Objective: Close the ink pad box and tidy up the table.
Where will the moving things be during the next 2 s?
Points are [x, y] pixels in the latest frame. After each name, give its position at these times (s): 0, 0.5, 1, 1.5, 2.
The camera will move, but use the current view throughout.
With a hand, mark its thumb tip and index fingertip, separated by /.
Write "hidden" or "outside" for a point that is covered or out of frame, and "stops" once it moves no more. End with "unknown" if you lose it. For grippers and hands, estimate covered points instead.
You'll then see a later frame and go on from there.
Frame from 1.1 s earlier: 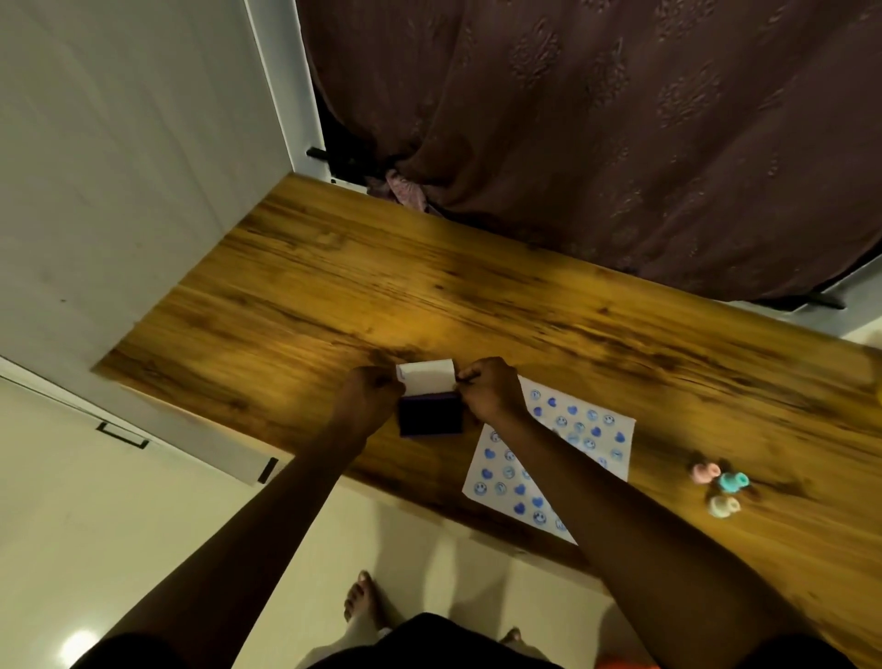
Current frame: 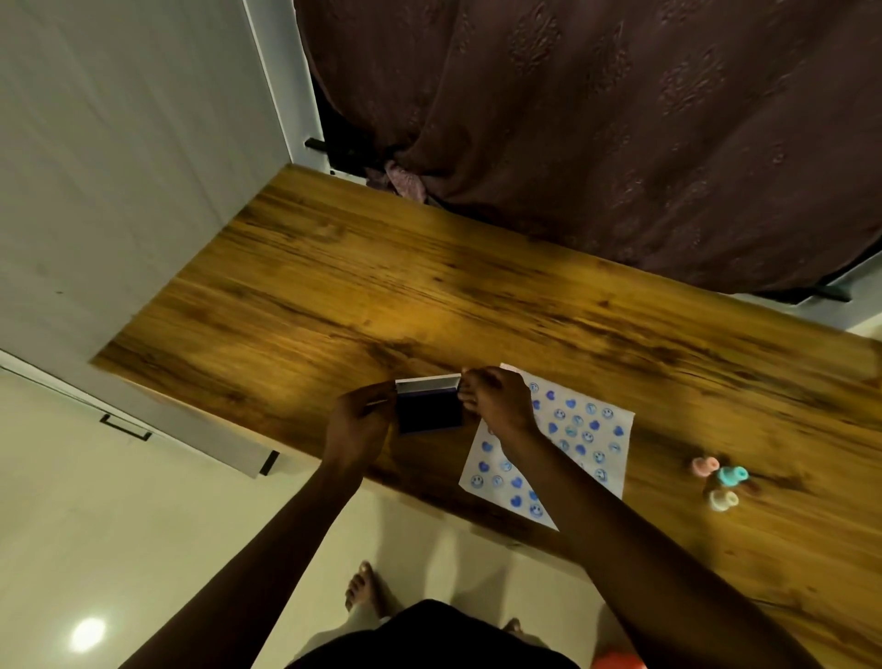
white-lidded ink pad box: [429, 406] [429, 415] [430, 417] [441, 409] [590, 386]
left hand: [394, 402]/[411, 383] [392, 407]/[402, 416] [399, 422]/[398, 417] [411, 413]/[406, 401] [556, 384]/[561, 364]
right hand: [463, 370]/[460, 385] [457, 406]/[460, 395] [459, 408]/[456, 393] [474, 403]/[473, 377] [627, 395]/[625, 376]

